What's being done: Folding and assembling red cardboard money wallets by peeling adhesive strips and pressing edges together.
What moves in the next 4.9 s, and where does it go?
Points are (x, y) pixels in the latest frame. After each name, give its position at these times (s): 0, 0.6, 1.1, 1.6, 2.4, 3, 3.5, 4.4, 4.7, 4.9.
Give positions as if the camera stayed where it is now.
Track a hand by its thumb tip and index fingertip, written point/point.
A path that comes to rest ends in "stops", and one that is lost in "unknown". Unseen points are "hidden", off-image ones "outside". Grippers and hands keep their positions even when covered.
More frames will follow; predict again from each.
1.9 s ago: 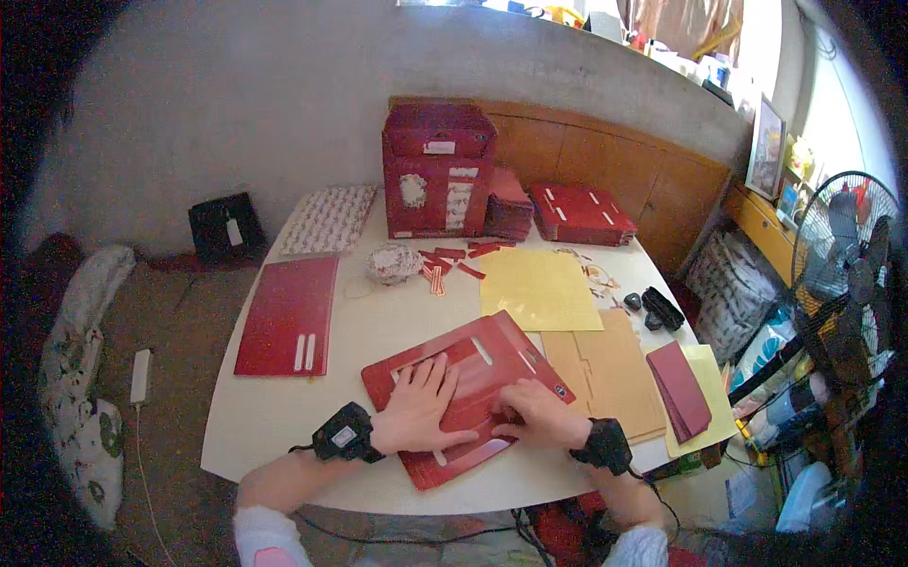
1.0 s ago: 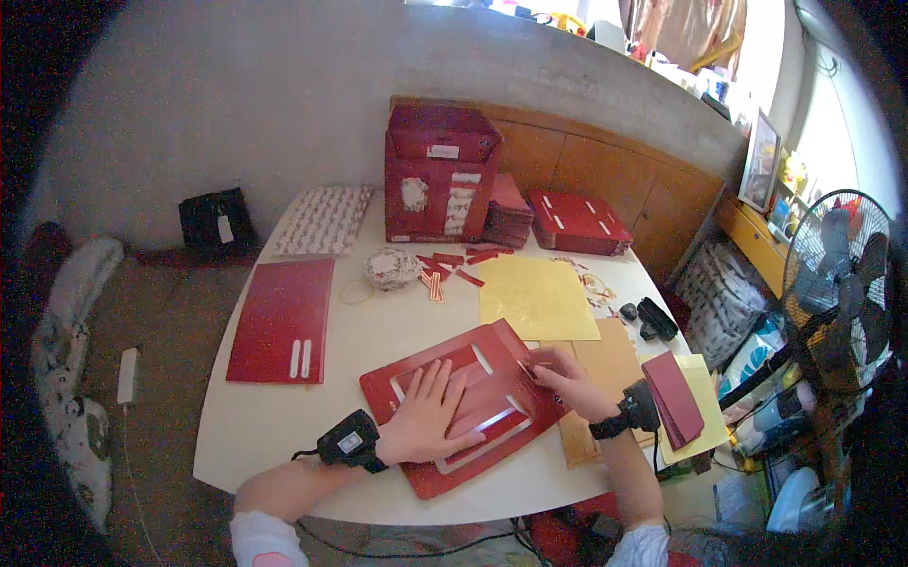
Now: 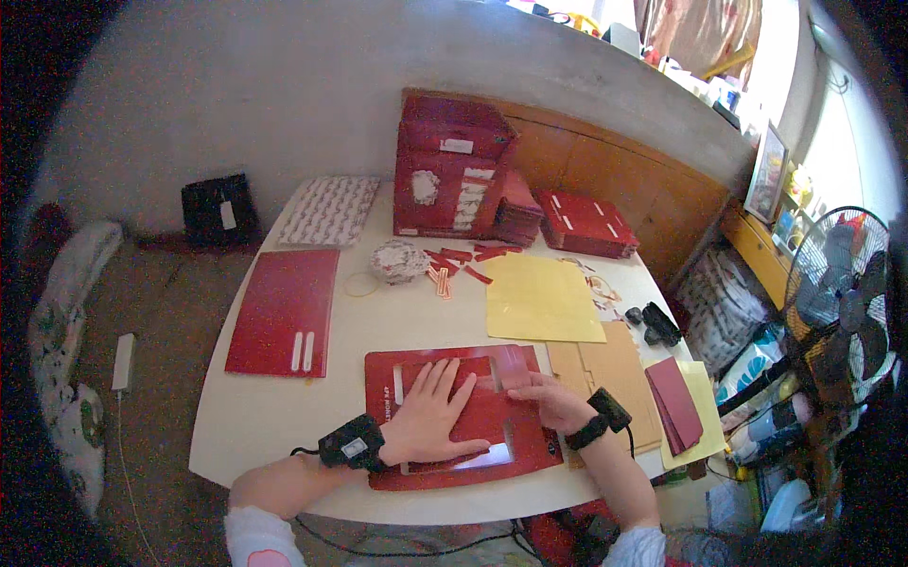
left hand: (486, 443)/(468, 371) (477, 429)/(465, 391) (451, 418)/(467, 384) (452, 417)/(485, 385) (448, 414)/(484, 382) (441, 402)/(477, 379) (443, 405)/(472, 374) (466, 413)/(467, 369) (462, 418)/(456, 369) (463, 417)/(459, 370)
right hand: (510, 390)/(495, 378) (508, 399)/(501, 381) (507, 396)/(503, 370) (512, 387)/(511, 365) (511, 389)/(507, 365) (510, 391)/(505, 366) (511, 383)/(504, 367) (499, 401)/(489, 391) (495, 405)/(486, 391) (494, 407)/(485, 389)

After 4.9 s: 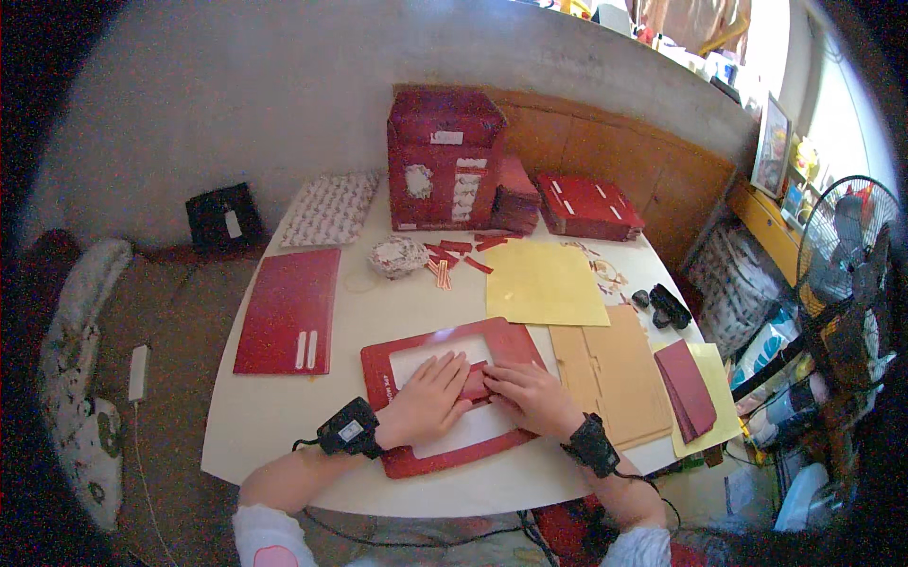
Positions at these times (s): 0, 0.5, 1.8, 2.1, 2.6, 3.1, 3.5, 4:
red cardboard money wallet package: (457, 395) (454, 394) (445, 409) (433, 399) (426, 375) (441, 360) stops
glossy yellow sheet: (543, 283) (543, 283) (543, 287) (554, 293) stops
left hand: (468, 408)/(463, 361) (449, 385)/(427, 336) (438, 411)/(431, 350) (439, 407)/(396, 362) (431, 375)/(441, 338) (442, 350)/(431, 319) (462, 426)/(461, 404) (455, 434)/(450, 393)
right hand: (499, 397)/(488, 379) (494, 406)/(485, 380) (530, 356)/(543, 322) (547, 345)/(565, 316) (536, 350)/(542, 333) (514, 397)/(519, 369) (499, 423)/(485, 397) (494, 420)/(482, 388)

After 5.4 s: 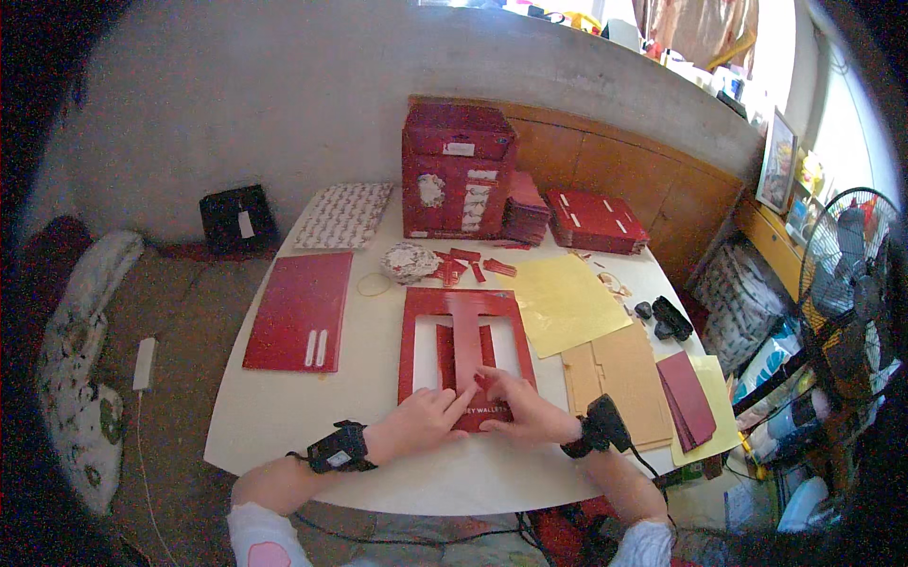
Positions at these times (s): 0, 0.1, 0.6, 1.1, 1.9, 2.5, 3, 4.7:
red cardboard money wallet package: (464, 356) (463, 356) (459, 355) (460, 355) (462, 352) (463, 346) (464, 342) (477, 338)
left hand: (460, 436)/(472, 386) (461, 436)/(472, 389) (460, 434)/(468, 386) (454, 421)/(470, 389) (435, 427)/(452, 391) (424, 420)/(438, 391) (425, 412)/(438, 388) (390, 389)/(423, 369)
right hand: (486, 424)/(482, 368) (482, 431)/(476, 372) (490, 429)/(475, 385) (494, 417)/(478, 395) (517, 420)/(505, 396) (525, 413)/(516, 394) (525, 409)/(519, 389) (552, 388)/(541, 368)

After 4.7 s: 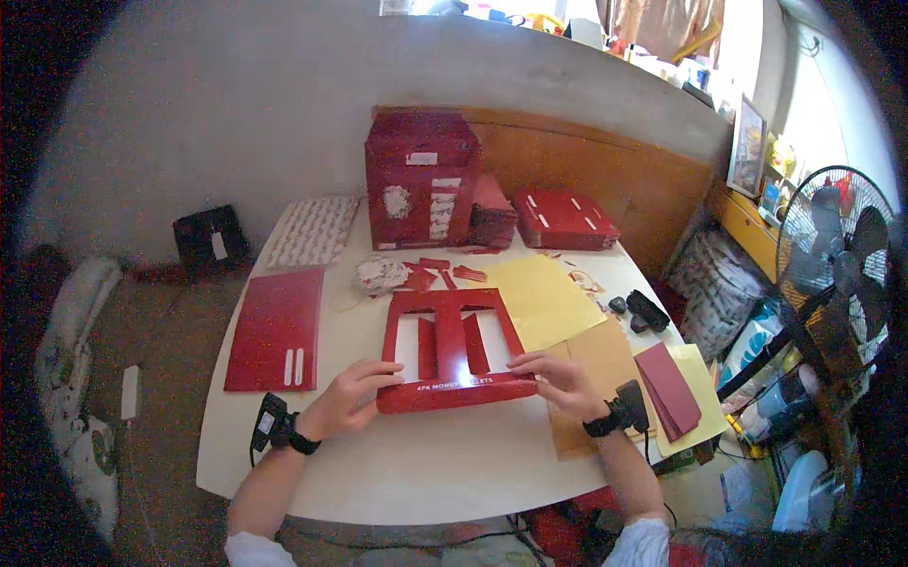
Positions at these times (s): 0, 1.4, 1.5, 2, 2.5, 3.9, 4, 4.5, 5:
red cardboard money wallet package: (450, 346) (438, 351) (437, 351) (430, 358) (431, 355) (451, 353) stops
left hand: (368, 403)/(398, 380) (402, 405)/(418, 386) (402, 406)/(418, 387) (455, 429)/(458, 399) (466, 426)/(470, 405) (410, 427)/(418, 397) (415, 430)/(420, 404) (420, 431)/(421, 413) (420, 421)/(413, 419)
right hand: (529, 390)/(516, 371) (510, 403)/(495, 386) (508, 402)/(495, 386) (498, 424)/(481, 403) (490, 426)/(482, 407) (504, 403)/(501, 394) (477, 419)/(465, 406) (452, 420)/(441, 403) (452, 417)/(448, 410)

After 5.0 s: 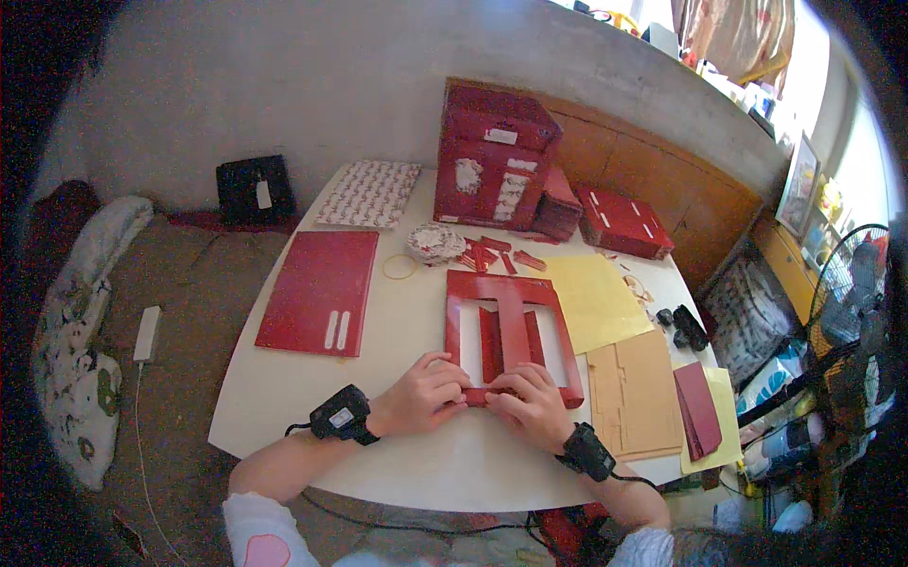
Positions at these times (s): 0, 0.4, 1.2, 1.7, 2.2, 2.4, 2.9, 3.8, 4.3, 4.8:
left hand: (462, 404)/(456, 401) (461, 408)/(461, 401) (452, 408)/(453, 402) (452, 407)/(448, 404) (458, 411)/(466, 398) (458, 410)/(464, 400) (459, 406)/(463, 400) (479, 409)/(485, 399) (474, 419)/(489, 393) (470, 404)/(480, 380)
right hand: (495, 404)/(493, 396) (494, 409)/(482, 397) (491, 408)/(490, 403) (494, 406)/(492, 402) (558, 410)/(556, 394) (556, 407)/(553, 394) (547, 409)/(541, 395) (528, 410)/(523, 394) (542, 421)/(536, 388) (553, 400)/(587, 361)

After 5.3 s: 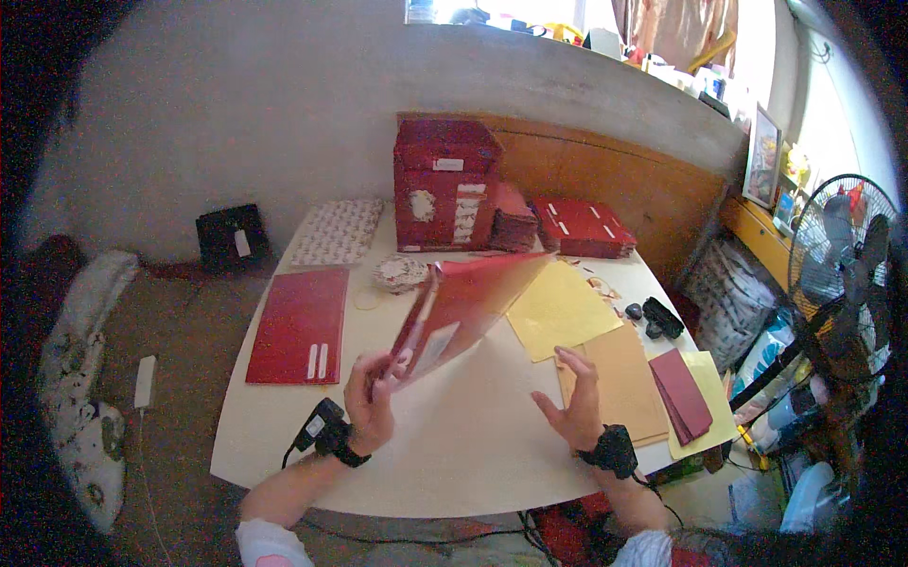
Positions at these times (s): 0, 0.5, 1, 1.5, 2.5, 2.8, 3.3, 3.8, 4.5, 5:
red cardboard money wallet package: (461, 312) (466, 358) (470, 456) (472, 437) (453, 458) (450, 466) (445, 473) stops
left hand: (382, 380)/(388, 357) (345, 326)/(357, 321) (436, 376)/(432, 384) (434, 353)/(436, 355) (465, 381)/(467, 353) (473, 389)/(473, 359) (485, 376)/(483, 380) (491, 390)/(489, 395) (492, 392)/(490, 398) (486, 381)/(481, 398)
right hand: (532, 393)/(561, 353) (623, 346)/(600, 330) (519, 376)/(514, 362) (540, 363)/(537, 357) (513, 388)/(506, 393) (504, 396)/(494, 403) (496, 414)/(489, 413) (498, 410)/(495, 428) (499, 413)/(494, 428) (500, 407)/(500, 408)

